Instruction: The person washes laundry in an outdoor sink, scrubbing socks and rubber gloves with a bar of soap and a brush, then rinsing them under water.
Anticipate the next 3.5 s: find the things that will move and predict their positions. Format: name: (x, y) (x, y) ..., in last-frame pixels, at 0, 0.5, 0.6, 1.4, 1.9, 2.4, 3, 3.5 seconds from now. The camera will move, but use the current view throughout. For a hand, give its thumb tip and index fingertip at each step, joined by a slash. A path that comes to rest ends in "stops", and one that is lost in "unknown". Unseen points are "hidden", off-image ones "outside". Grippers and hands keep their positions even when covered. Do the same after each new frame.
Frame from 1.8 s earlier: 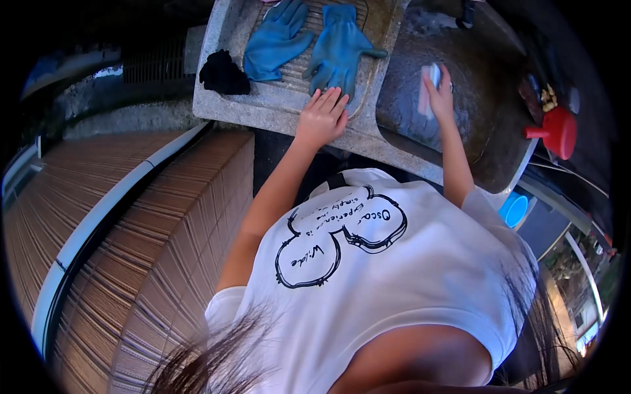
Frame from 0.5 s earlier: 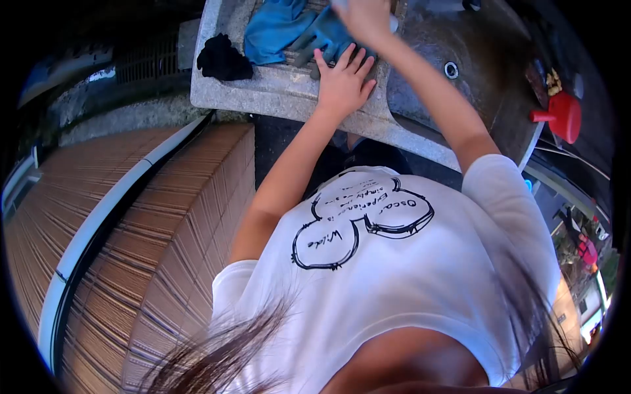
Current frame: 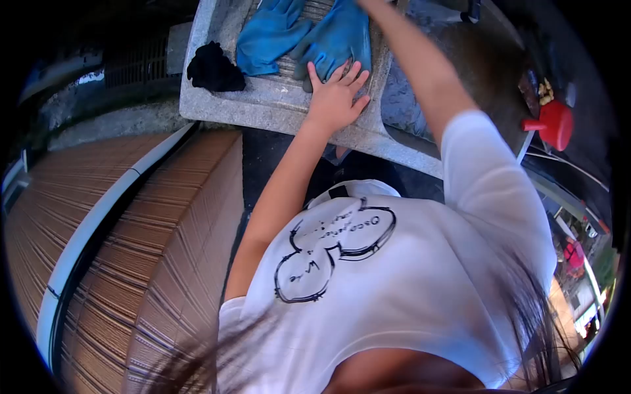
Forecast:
white scrub brush with pink bristles: (338, 12) (321, 4) (318, 3) (405, 111) (328, 40) (431, 62) (451, 132) (433, 84)
blue rubber glove: (338, 39) (327, 51) (324, 53) (340, 42) (319, 66) (329, 58) (358, 55) (337, 75)

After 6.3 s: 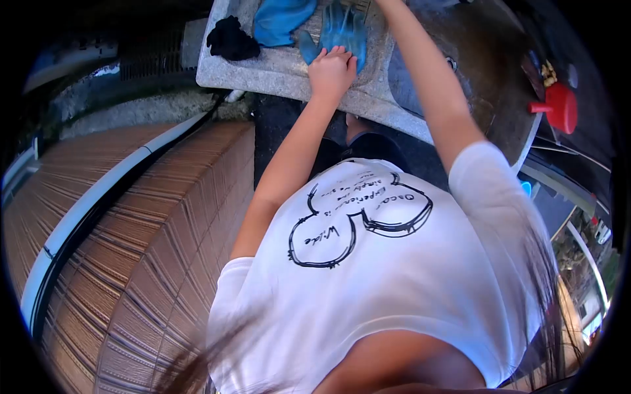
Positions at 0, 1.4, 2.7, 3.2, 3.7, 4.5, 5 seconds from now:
white scrub brush with pink bristles: hidden (458, 98) (443, 59) (345, 9) (358, 8) (381, 7) (416, 62)
blue rubber glove: hidden (365, 24) (353, 0) (340, 47) (338, 43) (334, 36) (339, 45)

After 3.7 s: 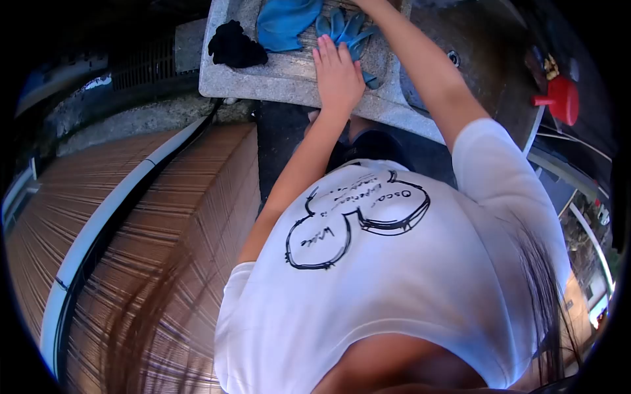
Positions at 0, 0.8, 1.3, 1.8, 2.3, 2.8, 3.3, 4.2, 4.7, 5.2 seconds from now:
white scrub brush with pink bristles: (367, 8) (391, 7) (423, 59) (437, 90) (439, 60) (340, 14) outside (344, 28) hidden hidden
blue rubber glove: (367, 45) (328, 36) (351, 58) (429, 62) (418, 40) (373, 68) (352, 50) (340, 82) (322, 69) (318, 74)
blue rubber glove: (286, 22) (286, 22) (286, 22) (286, 22) (286, 22) (286, 22) (286, 22) (286, 22) (286, 22) (280, 8)

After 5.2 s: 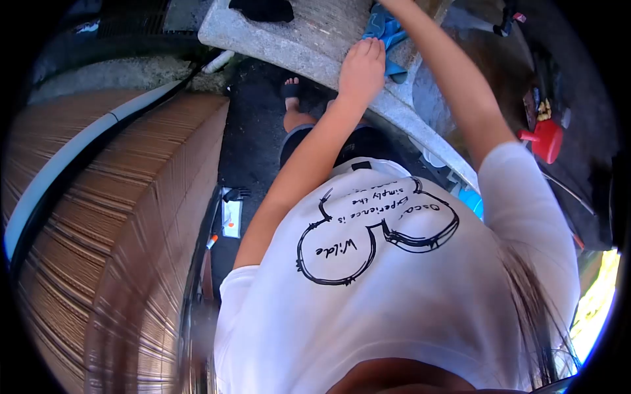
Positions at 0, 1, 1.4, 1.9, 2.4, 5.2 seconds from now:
white scrub brush with pink bristles: hidden (340, 33) outside (430, 97) (430, 55) hidden
blue rubber glove: (387, 41) (455, 38) outside (529, 16) stops
blue rubber glove: outside outside outside (366, 30) (371, 28) (370, 35)
left hand: (378, 62)/(382, 43) outside outside (367, 49)/(336, 22) (389, 61)/(395, 41) (376, 64)/(376, 56)
right hand: outside (363, 45)/(372, 30) outside (443, 95)/(441, 95) (453, 49)/(447, 47) outside

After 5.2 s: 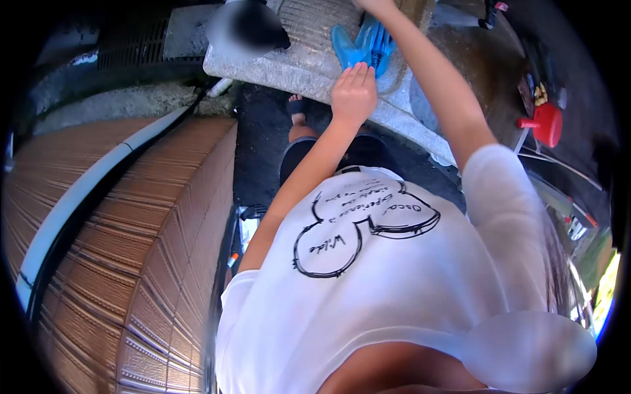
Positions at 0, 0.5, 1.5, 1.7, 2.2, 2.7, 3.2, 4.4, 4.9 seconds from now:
blue rubber glove: (497, 18) (497, 18) (467, 49) (434, 33) (457, 34) (463, 45) (477, 53) (386, 17) (386, 17)
blue rubber glove: (363, 49) (368, 6) (436, 41) (404, 30) (435, 32) (445, 42) (465, 47) outside outside
black socks: (258, 27) (258, 27) (258, 27) (258, 27) (258, 27) (258, 27) (258, 27) (281, 12) (464, 33)
left hand: (371, 78)/(370, 70) outside (443, 32)/(439, 28) (406, 52)/(396, 38) (441, 15)/(446, 26) (468, 40)/(458, 30) (487, 48)/(484, 54) (282, 22)/(275, 2) (462, 30)/(462, 21)
right hand: outside (449, 55)/(453, 49) (458, 64)/(462, 65) (419, 48)/(428, 34) (455, 26)/(454, 22) (474, 34)/(451, 31) (485, 52)/(482, 55) (417, 28)/(419, 24) (475, 29)/(466, 25)

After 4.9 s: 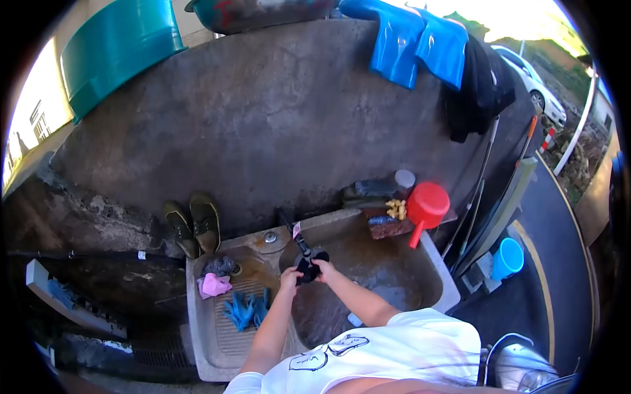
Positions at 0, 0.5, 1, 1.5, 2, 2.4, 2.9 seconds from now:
black socks: (310, 268) (302, 272) (306, 274) (321, 272) (309, 269) (316, 266) (310, 292)
left hand: (301, 273)/(298, 266) (297, 270)/(294, 265) (295, 268)/(301, 268) (306, 255)/(312, 255) (304, 264)/(311, 262) (309, 254)/(315, 256) (301, 275)/(302, 280)
right hand: (309, 258)/(307, 260) (301, 257)/(300, 256) (310, 257)/(310, 261) (327, 268)/(327, 270) (312, 255)/(311, 254) (311, 242)/(314, 238) (281, 237)/(288, 234)

